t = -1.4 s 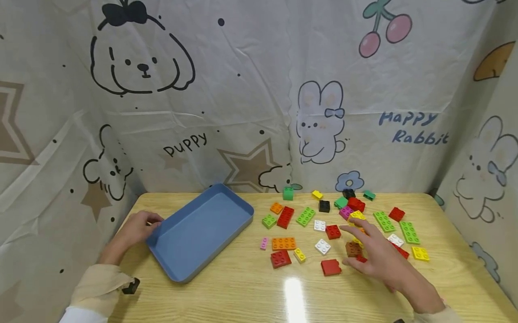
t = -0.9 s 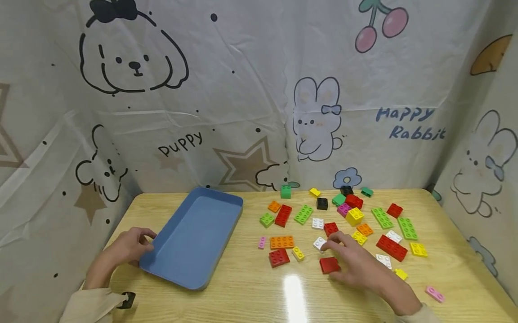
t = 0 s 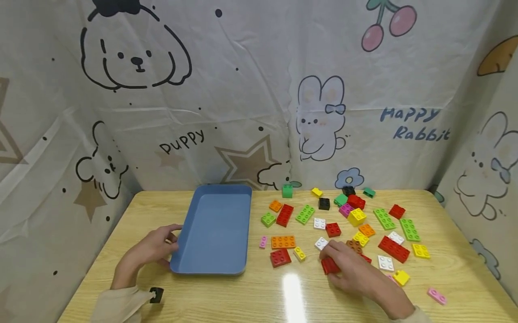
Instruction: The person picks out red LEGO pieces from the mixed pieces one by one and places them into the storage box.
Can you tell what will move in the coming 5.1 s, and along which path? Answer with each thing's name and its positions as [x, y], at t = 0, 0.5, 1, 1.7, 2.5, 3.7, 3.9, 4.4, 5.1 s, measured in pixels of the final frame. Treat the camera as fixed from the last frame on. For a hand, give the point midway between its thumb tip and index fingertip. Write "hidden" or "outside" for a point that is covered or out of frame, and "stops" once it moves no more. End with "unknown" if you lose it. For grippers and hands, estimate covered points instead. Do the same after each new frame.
smooth-faced red LEGO brick: [330, 265] [330, 261] [327, 255] [310, 247] [270, 243] [221, 246] [214, 246] [203, 250] [200, 255]
left hand: [179, 235] [186, 232] stops
right hand: [317, 264] [314, 258] [310, 253] [295, 245] [259, 240] [212, 245] [205, 244] [196, 248] [195, 253]

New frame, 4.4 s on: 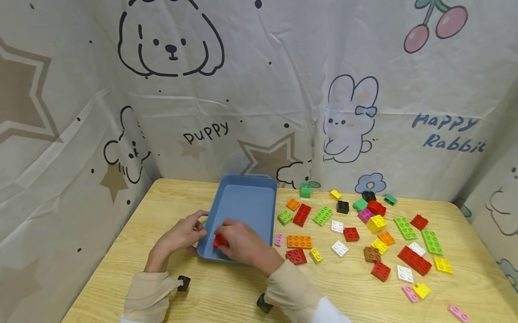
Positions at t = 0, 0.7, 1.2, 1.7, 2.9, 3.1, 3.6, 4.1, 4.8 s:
right hand: [213, 239] [212, 244] [219, 237] [242, 238] [283, 256] [284, 258] [284, 258] [283, 257] [281, 248]

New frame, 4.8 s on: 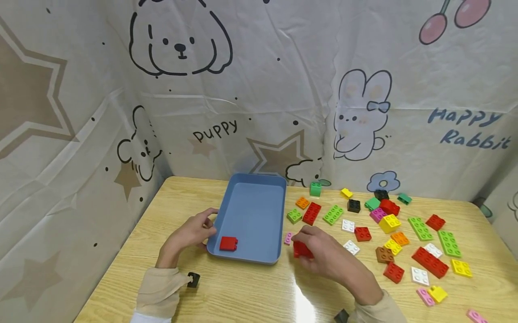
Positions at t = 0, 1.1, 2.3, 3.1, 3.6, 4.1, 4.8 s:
red six-stud LEGO brick: [303, 249] [283, 244] [253, 243] [250, 247] stops
right hand: [290, 247] [270, 243] [243, 241] [243, 245] [243, 244] [254, 231] [291, 207]

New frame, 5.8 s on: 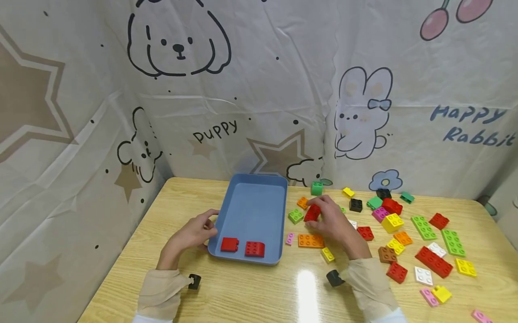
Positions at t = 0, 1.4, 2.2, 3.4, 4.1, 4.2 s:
red eight-stud LEGO brick: [312, 214] [309, 207] [286, 216] [270, 230] [267, 232] [267, 232]
right hand: [300, 212] [296, 207] [275, 216] [260, 230] stops

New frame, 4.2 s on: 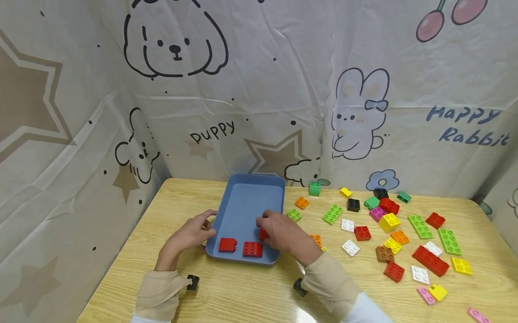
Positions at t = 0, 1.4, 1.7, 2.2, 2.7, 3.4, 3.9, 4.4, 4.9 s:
red four-stud LEGO brick: [362, 233] [362, 233] [362, 233] [362, 233] [361, 233] [362, 230] [364, 226] [362, 220] [343, 214]
right hand: [256, 232] [287, 223] [307, 216] [339, 214] [345, 228] [345, 232] [348, 227] [344, 219] [327, 213]

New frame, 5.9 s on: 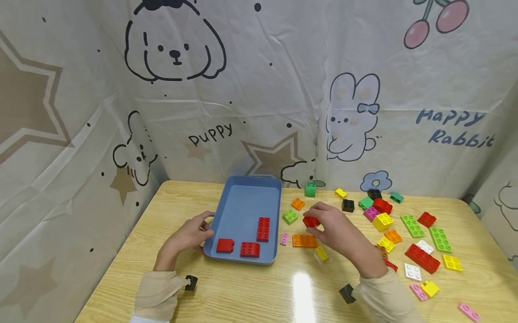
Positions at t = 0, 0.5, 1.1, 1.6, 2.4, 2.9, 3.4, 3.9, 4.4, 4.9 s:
red four-stud LEGO brick: [312, 222] [291, 223] [263, 226] [251, 227] [242, 230] stops
right hand: [299, 223] [279, 225] [255, 226] [243, 227] [236, 231] [237, 232] [236, 227] [260, 231] [299, 241] [334, 252]

